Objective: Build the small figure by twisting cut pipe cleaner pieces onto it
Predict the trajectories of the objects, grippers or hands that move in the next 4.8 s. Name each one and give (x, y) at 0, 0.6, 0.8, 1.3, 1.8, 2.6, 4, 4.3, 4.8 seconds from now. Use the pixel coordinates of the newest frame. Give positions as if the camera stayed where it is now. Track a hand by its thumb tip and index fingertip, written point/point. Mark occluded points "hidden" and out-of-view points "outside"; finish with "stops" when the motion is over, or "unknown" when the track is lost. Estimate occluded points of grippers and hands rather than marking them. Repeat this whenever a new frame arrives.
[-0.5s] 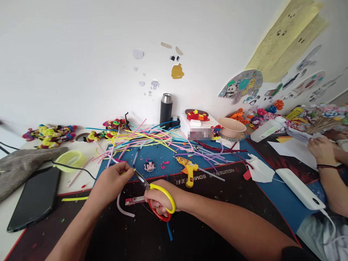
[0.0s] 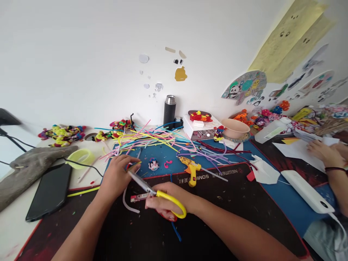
scissors with red and yellow handles: (158, 196) (141, 244) (139, 246) (132, 244) (141, 235) stops
short yellow pipe cleaner piece: hidden hidden hidden (142, 168) (149, 163) (158, 169) (165, 166) (160, 168) (158, 170)
left hand: (140, 164)/(140, 164) (144, 174)/(143, 176) (142, 172)/(142, 176) (140, 166)/(140, 169) (148, 163)/(141, 162) (162, 173)/(155, 169) (117, 152)/(113, 152) (136, 158)/(134, 160) unknown
right hand: (143, 203)/(149, 206) (142, 260)/(142, 236) (142, 253)/(145, 236) (131, 252)/(139, 242) (156, 159)/(156, 163) (160, 165)/(161, 168) (163, 162)/(166, 166) (158, 167)/(161, 169) (155, 171)/(159, 174)

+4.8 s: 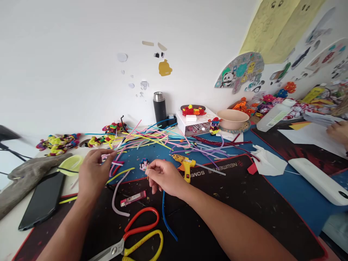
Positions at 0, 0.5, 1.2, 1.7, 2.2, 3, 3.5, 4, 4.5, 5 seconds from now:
small silver metal tool: hidden hidden (134, 161) (142, 168) (142, 170) (143, 170) (143, 170) stops

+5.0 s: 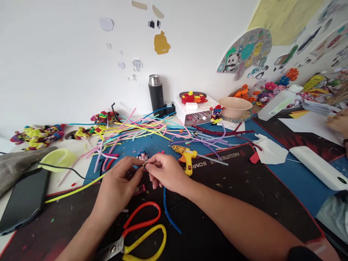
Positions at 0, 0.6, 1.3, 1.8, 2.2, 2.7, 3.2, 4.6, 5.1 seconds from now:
right hand: (145, 166)/(145, 168) (144, 164)/(146, 165) (145, 164)/(146, 167) (141, 167)/(144, 167) (142, 165)/(144, 167) (143, 165)/(143, 164) (143, 169)/(143, 161) (137, 172)/(141, 161) (135, 169)/(141, 160)

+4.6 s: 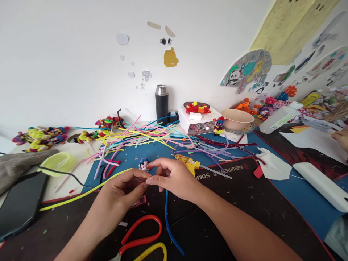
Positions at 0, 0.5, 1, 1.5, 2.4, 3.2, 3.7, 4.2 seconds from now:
left hand: (152, 182)/(152, 182) (149, 182)/(151, 180) (140, 176)/(143, 171) (145, 177)/(147, 172) (147, 177)/(149, 170) (147, 178)/(149, 172) (145, 178)/(146, 175) (147, 175)/(143, 171)
right hand: (141, 182)/(144, 170) (140, 179)/(144, 169) (146, 169)/(149, 174) (145, 173)/(149, 178) (146, 174)/(152, 179) (141, 175)/(152, 180) (142, 175)/(149, 180) (145, 174)/(148, 174)

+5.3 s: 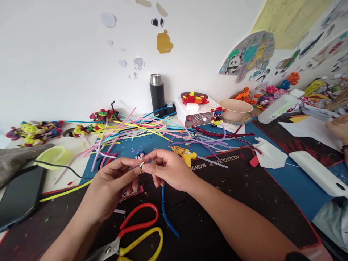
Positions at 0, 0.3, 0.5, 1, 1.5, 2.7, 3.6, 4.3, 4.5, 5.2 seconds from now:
short yellow pipe cleaner piece: (141, 168) (142, 167) (142, 166) (141, 165) (140, 164) (142, 164) (142, 161) (142, 164) (143, 165) (142, 167)
left hand: (143, 168)/(141, 165) (144, 168)/(142, 165) (143, 168)/(142, 165) (148, 168)/(143, 167) (144, 166)/(140, 163) (147, 167)/(143, 163) (143, 165)/(139, 156) (135, 159)/(136, 159) (145, 167)/(144, 167) (145, 169)/(144, 175)
right hand: (135, 168)/(142, 164) (135, 166)/(143, 164) (136, 166)/(143, 164) (137, 164)/(143, 164) (136, 166)/(142, 163) (139, 162)/(146, 164) (140, 162)/(145, 164) (140, 168)/(144, 167) (140, 169)/(144, 168) (141, 166)/(144, 169)

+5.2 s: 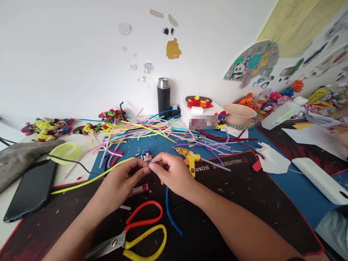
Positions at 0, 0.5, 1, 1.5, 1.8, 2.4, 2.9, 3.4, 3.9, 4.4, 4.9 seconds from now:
left hand: (153, 167)/(150, 174) (155, 170)/(153, 174) (149, 162)/(146, 168) (147, 165)/(146, 164) (146, 165)/(147, 165) (142, 166)/(147, 165) (142, 165)/(147, 164) (144, 165)/(147, 163) (149, 167)/(145, 168) (151, 170)/(146, 176) (155, 169)/(148, 175)
right hand: (148, 164)/(150, 167) (150, 161)/(153, 165) (147, 167)/(151, 171) (149, 168)/(153, 172) (148, 168)/(153, 172) (145, 168)/(152, 171) (143, 166)/(153, 170) (146, 165)/(153, 168) (148, 168)/(152, 172) (149, 170)/(151, 174) (151, 170)/(154, 173)

